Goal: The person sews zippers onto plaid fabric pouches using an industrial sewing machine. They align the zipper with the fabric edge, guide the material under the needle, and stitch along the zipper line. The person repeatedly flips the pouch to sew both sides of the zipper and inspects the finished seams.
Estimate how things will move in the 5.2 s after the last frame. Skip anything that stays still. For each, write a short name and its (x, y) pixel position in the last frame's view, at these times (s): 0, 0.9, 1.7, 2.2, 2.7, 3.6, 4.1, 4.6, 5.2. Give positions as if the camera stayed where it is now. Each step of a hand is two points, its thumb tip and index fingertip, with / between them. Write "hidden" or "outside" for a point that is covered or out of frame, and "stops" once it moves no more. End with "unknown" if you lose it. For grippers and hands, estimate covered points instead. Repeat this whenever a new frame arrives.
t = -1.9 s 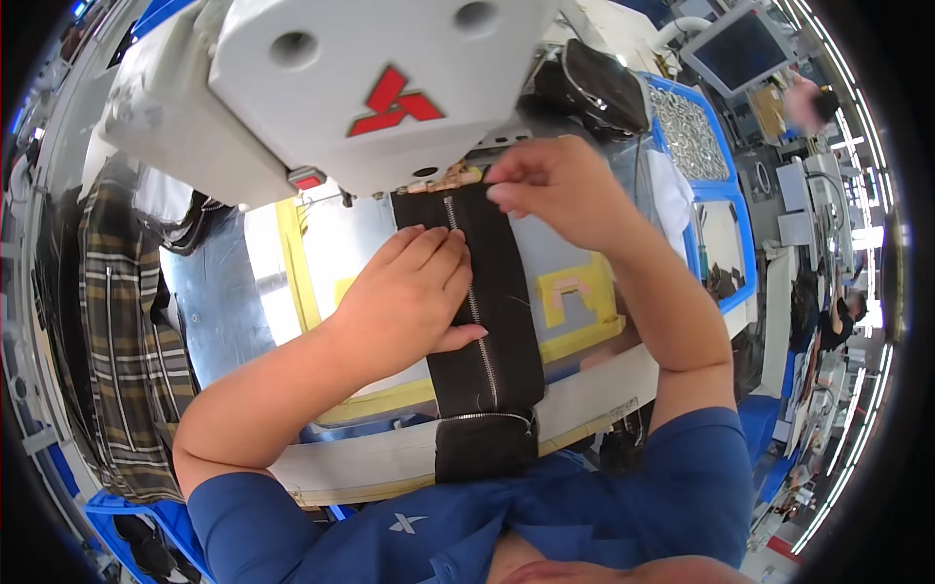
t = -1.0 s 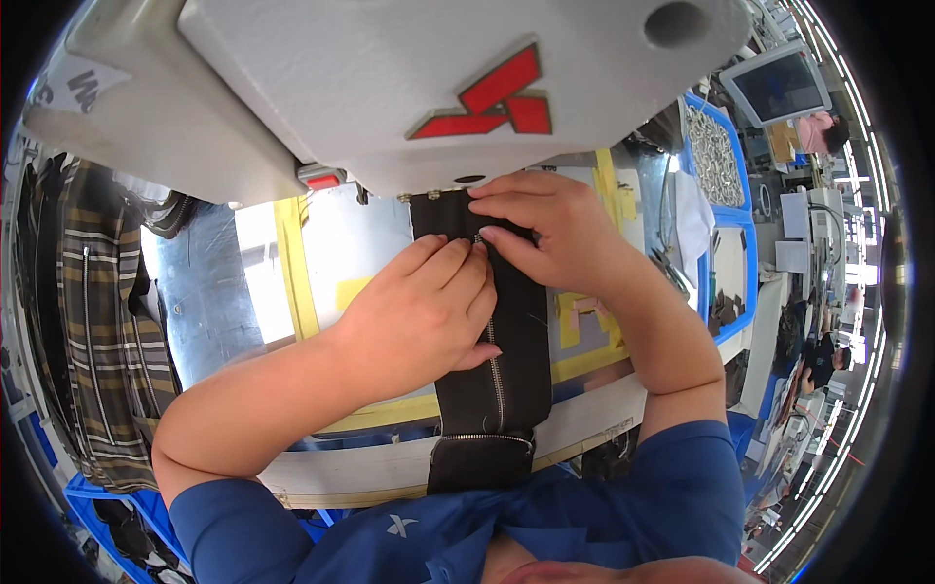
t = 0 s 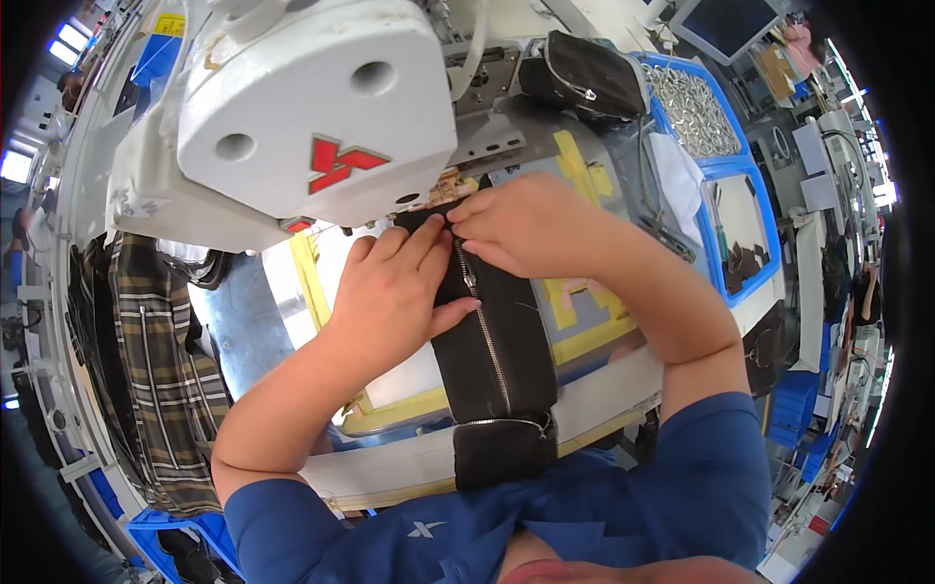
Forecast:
black zippered fabric panel: (491, 347) (458, 356) (463, 356) (481, 336) (484, 337) (499, 344) stops
silver metal D-ring: hidden hidden hidden hidden hidden (459, 228) (457, 209) (459, 219) (453, 224)
left hand: (464, 307)/(443, 237) (448, 308)/(406, 250) (447, 311)/(409, 241) (449, 308)/(433, 231) (451, 300)/(439, 235) (469, 308)/(456, 237) (471, 308)/(459, 234) (467, 310)/(457, 232) (458, 302)/(448, 233)
right hand: (476, 246)/(472, 235) (448, 257)/(432, 230) (459, 270)/(437, 240) (511, 231)/(494, 204) (702, 134)/(702, 134) (479, 232)/(471, 223) (463, 204)/(467, 201) (487, 230)/(470, 210) (477, 237)/(464, 216)

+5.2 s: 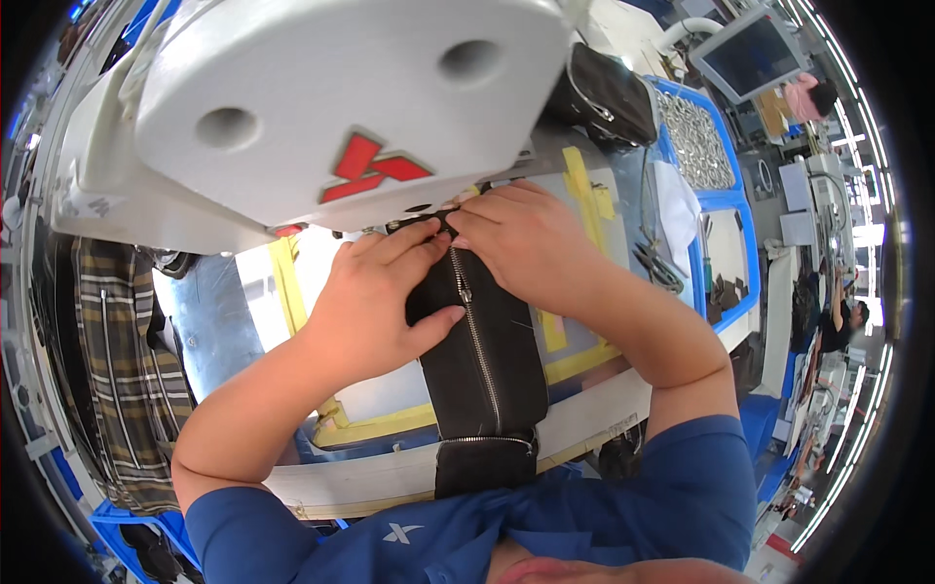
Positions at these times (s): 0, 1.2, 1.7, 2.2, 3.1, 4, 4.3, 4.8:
black zippered fabric panel: (482, 358) (444, 359) (447, 365) (451, 373) (448, 374) (448, 377) (443, 368) (448, 361)
black zip pocket with white lining: (609, 93) (609, 93) (609, 93) (609, 93) (609, 93) (609, 93) (609, 93) (656, 97)
silver metal D-ring: (447, 231) hidden hidden hidden hidden (408, 218) stops
left hand: (445, 315)/(441, 240) (417, 292)/(398, 237) (440, 332)/(406, 229) (453, 356)/(398, 230) (446, 350)/(398, 221) (427, 354)/(392, 221) (414, 353)/(368, 242) (420, 323)/(395, 254)
right hand: (471, 248)/(460, 223) (447, 258)/(434, 230) (430, 298)/(431, 224) (428, 301)/(430, 223) (427, 295)/(432, 216) (442, 318)/(441, 302) (467, 310)/(479, 295) (673, 134)/(669, 72)

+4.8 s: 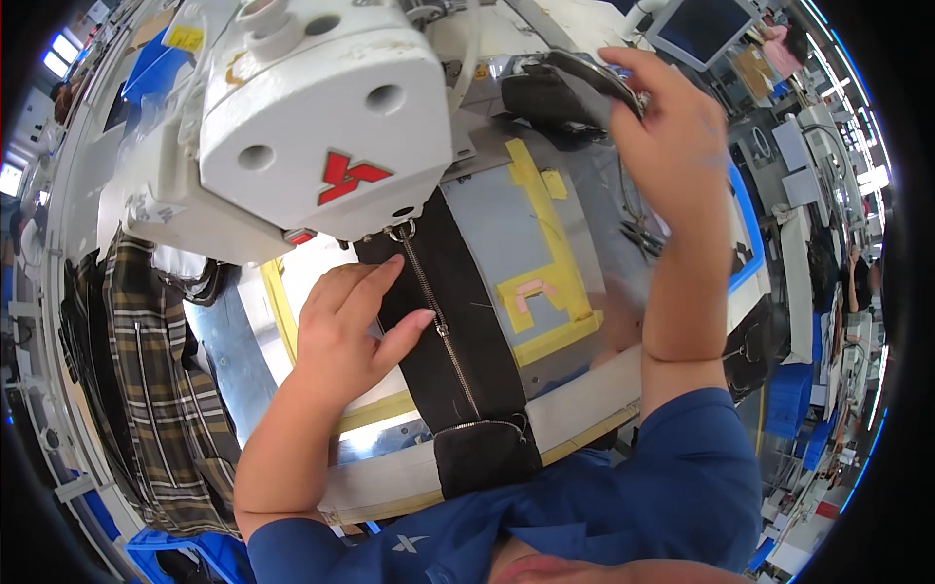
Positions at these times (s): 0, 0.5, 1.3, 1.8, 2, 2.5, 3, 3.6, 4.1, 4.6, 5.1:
black zippered fabric panel: (451, 350) (464, 400) stops
black zip pocket with white lining: (596, 80) (425, 308) (438, 330) (438, 343) (439, 343) (441, 342) (443, 345) (443, 348) stops
left hand: (424, 321)/(394, 262) (399, 302)/(359, 243) (384, 304)/(382, 286) (405, 313)/(397, 294) (404, 309)/(399, 296) (408, 310)/(401, 300) (410, 311)/(406, 298) (406, 312)/(402, 303) (407, 317)/(404, 307) (409, 316)/(400, 306) (402, 303)/(398, 297)
right hand: (623, 110)/(607, 54) (454, 270)/(429, 235) (455, 286)/(440, 273) (447, 297)/(434, 283) (445, 295)/(434, 284) (433, 306)/(428, 287) (440, 301)/(436, 290) (439, 307)/(434, 292) (436, 308)/(433, 296) (438, 305)/(434, 295) (432, 292)/(431, 289)

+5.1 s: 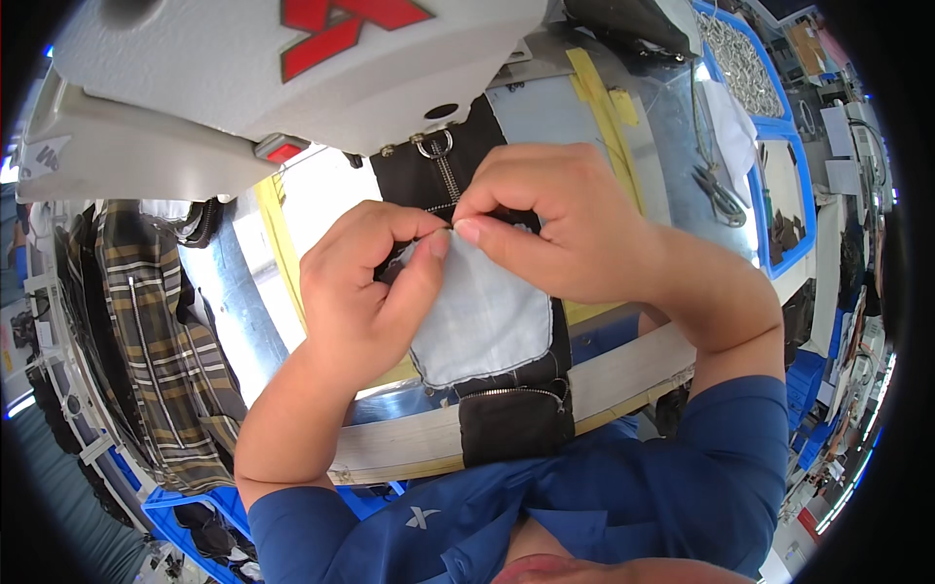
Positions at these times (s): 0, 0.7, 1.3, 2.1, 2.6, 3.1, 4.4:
black zip pocket with white lining: (479, 302) (447, 224) (415, 210) (460, 197) (459, 196) (463, 189) (480, 207)
left hand: (433, 238)/(427, 230) (379, 157)/(368, 138) (372, 141)/(365, 124) (392, 149)/(380, 120) (391, 148)/(377, 119) (395, 143)/(381, 117) (450, 285)/(470, 202)
right hand: (473, 226)/(472, 222) (448, 132)/(466, 126) (437, 124)/(455, 120) (459, 114)/(477, 108) (462, 115)/(478, 109) (464, 112)/(479, 107) (466, 116)/(486, 111)

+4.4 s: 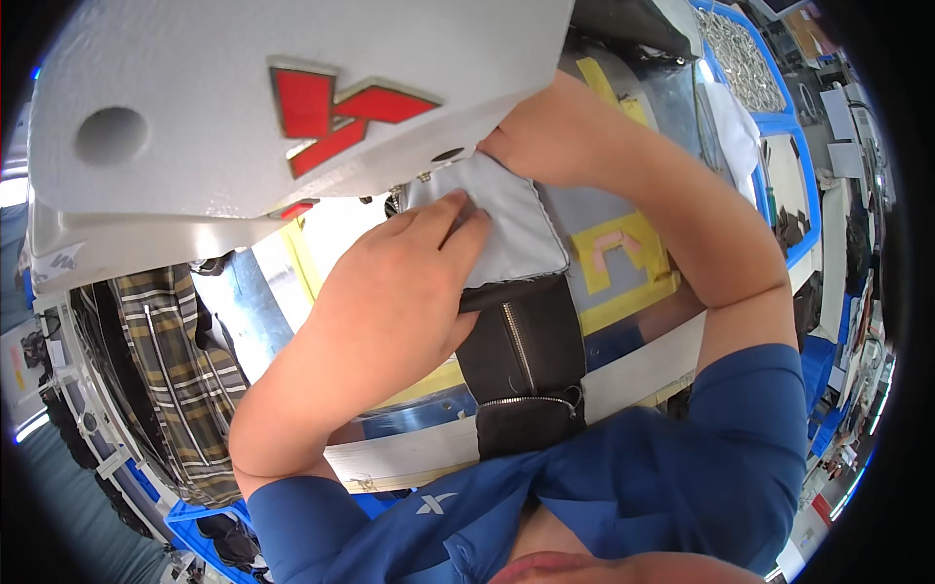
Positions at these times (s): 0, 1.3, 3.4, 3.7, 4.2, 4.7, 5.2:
black zippered fabric panel: (516, 333) (516, 333) (662, 313) (744, 350) (745, 361) hidden hidden
black zip pocket with white lining: (489, 226) (465, 223) (792, 221) (836, 290) hidden hidden hidden
left hand: (463, 304)/(479, 224) (461, 308)/(437, 242) (445, 463)/(469, 466) (602, 455)/(637, 450) (521, 379)/(533, 343) (194, 368)/(161, 374) (185, 357)/(156, 366)
right hand: (471, 134)/(490, 126) (475, 135)/(476, 127) (830, 219)/(827, 205) (858, 299)/(860, 289) (826, 266)/(830, 256) (700, 249)/(699, 239) (689, 257)/(689, 247)

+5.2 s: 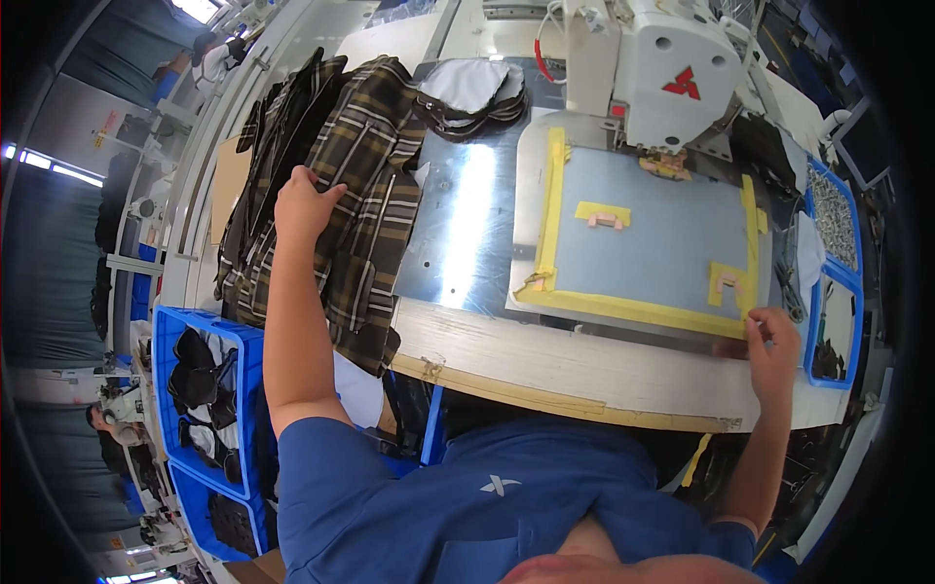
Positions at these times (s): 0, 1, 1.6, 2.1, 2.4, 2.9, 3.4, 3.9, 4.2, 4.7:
plaid and black zippered panel: (330, 190) (714, 359) (682, 269) (718, 266) (728, 271) (725, 273) (732, 255) (706, 273) (718, 257) (709, 263)
left hand: (342, 190)/(308, 179) (648, 338)/(665, 328) (656, 235)/(664, 217) (660, 303)/(666, 276) (654, 315)/(662, 280) (631, 274)/(645, 240) (622, 305)/(648, 303) (625, 306)/(638, 321) (629, 283)/(635, 301) (629, 305)/(639, 317)
right hand: (754, 322)/(755, 318) (740, 274)/(665, 287) (682, 233)/(674, 198) (717, 246)/(690, 212) (694, 263)/(680, 224) (667, 282)/(660, 234) (672, 287)/(674, 234) (651, 285)/(650, 243) (676, 261)/(679, 184) (687, 272)/(693, 256)

